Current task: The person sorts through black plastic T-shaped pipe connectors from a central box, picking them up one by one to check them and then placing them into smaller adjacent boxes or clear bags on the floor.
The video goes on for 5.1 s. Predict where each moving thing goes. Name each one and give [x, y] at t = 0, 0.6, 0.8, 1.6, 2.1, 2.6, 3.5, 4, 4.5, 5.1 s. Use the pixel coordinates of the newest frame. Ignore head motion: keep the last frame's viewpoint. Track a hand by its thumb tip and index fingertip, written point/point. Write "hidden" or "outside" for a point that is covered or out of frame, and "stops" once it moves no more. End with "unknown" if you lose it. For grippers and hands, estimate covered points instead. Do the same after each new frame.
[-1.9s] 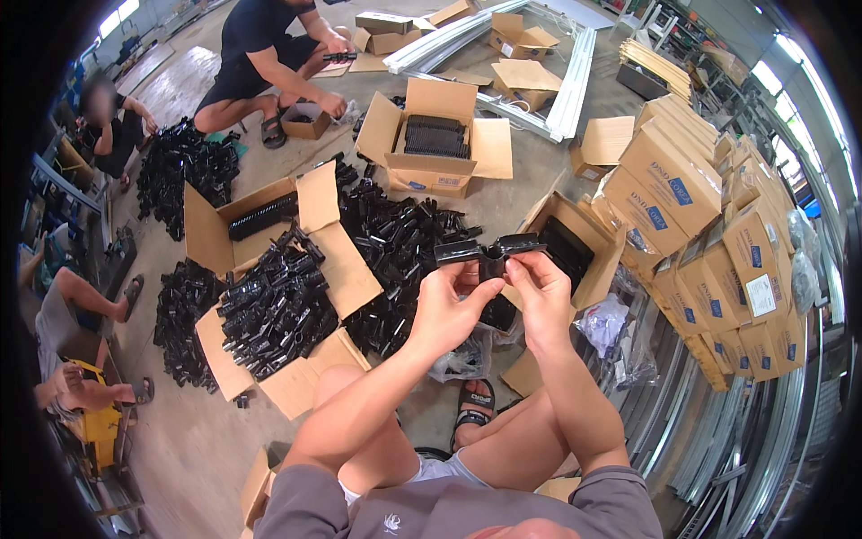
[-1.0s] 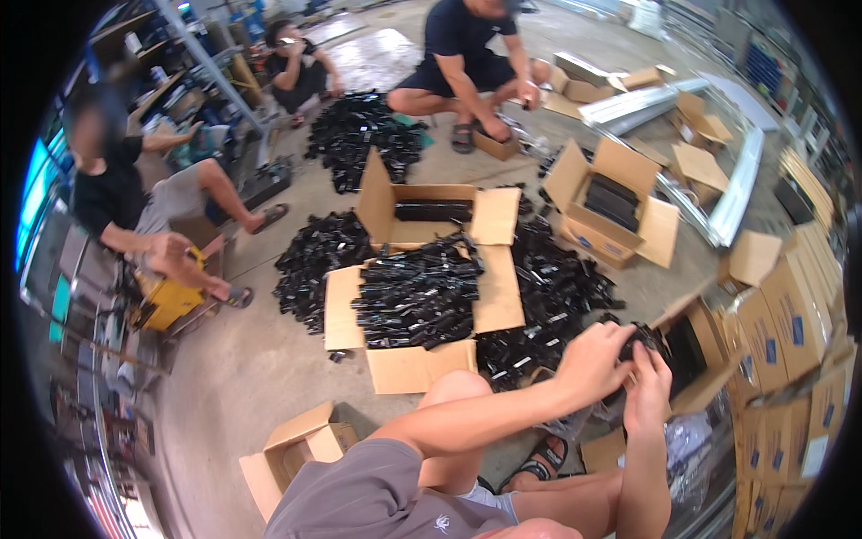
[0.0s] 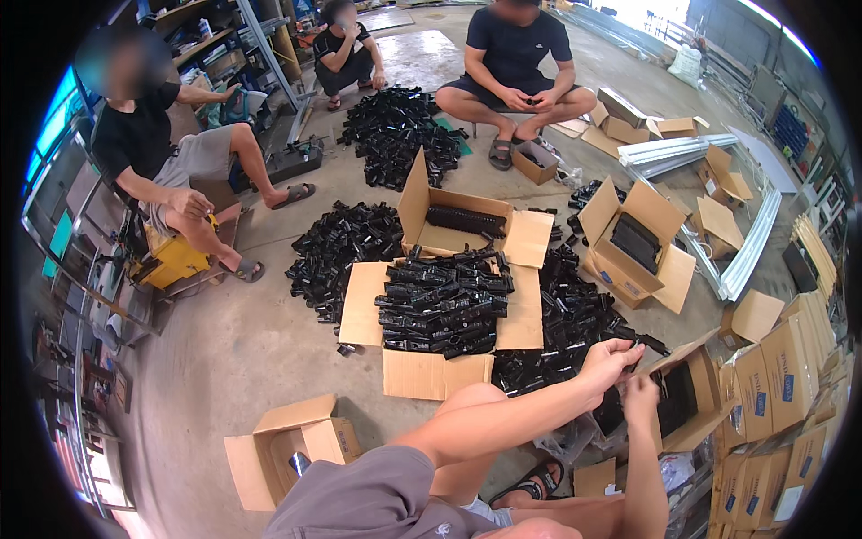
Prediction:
black T-shaped pipe connector: [638, 353] [620, 318] [624, 319] [628, 325] [645, 344] [647, 352] [646, 355] stops
left hand: [642, 345]/[640, 348] [623, 333]/[621, 323] [626, 337]/[623, 325] [635, 345]/[629, 332] [643, 363]/[638, 344] [645, 377]/[640, 355] stops
right hand: [631, 373]/[626, 384] [548, 423]/[554, 425] [556, 417]/[561, 419] [575, 400]/[577, 397] [665, 371]/[671, 360] [654, 369]/[657, 361] [651, 374]/[654, 366] [652, 374]/[652, 369] [650, 375]/[649, 373] [655, 373]/[654, 366]

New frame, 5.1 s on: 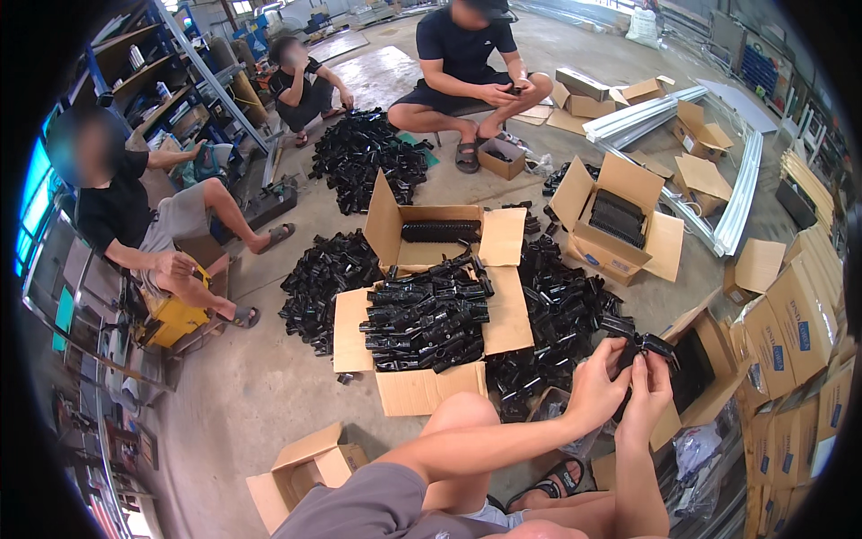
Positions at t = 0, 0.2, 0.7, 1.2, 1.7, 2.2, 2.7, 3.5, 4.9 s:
black T-shaped pipe connector: [634, 342] [632, 341] [636, 348] [633, 345] [627, 338] [645, 363] [642, 374] [597, 340] [635, 361]
left hand: [632, 364]/[624, 342] [632, 364]/[625, 341] [634, 370]/[626, 348] [632, 367]/[624, 345] [630, 365]/[621, 343] [630, 349]/[641, 354] [631, 343]/[646, 353] [598, 339]/[603, 310] [633, 384]/[636, 364]
right hand: [644, 356]/[642, 348] [642, 354]/[639, 350] [646, 358]/[643, 355] [639, 360]/[641, 353] [652, 360]/[656, 353] [668, 373]/[669, 362] [647, 385]/[669, 377] [639, 508]/[633, 511] [642, 355]/[647, 341]

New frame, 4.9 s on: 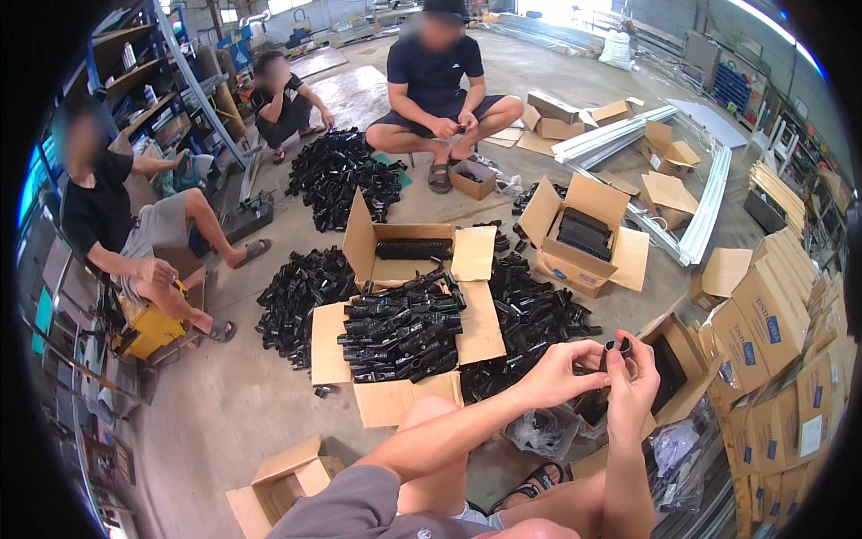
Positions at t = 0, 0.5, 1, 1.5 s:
black T-shaped pipe connector: [610, 357] [614, 373] [603, 373] [600, 364]
right hand: [616, 349]/[619, 338] [611, 383]/[622, 355] [611, 380]/[618, 364] [610, 388]/[609, 390]

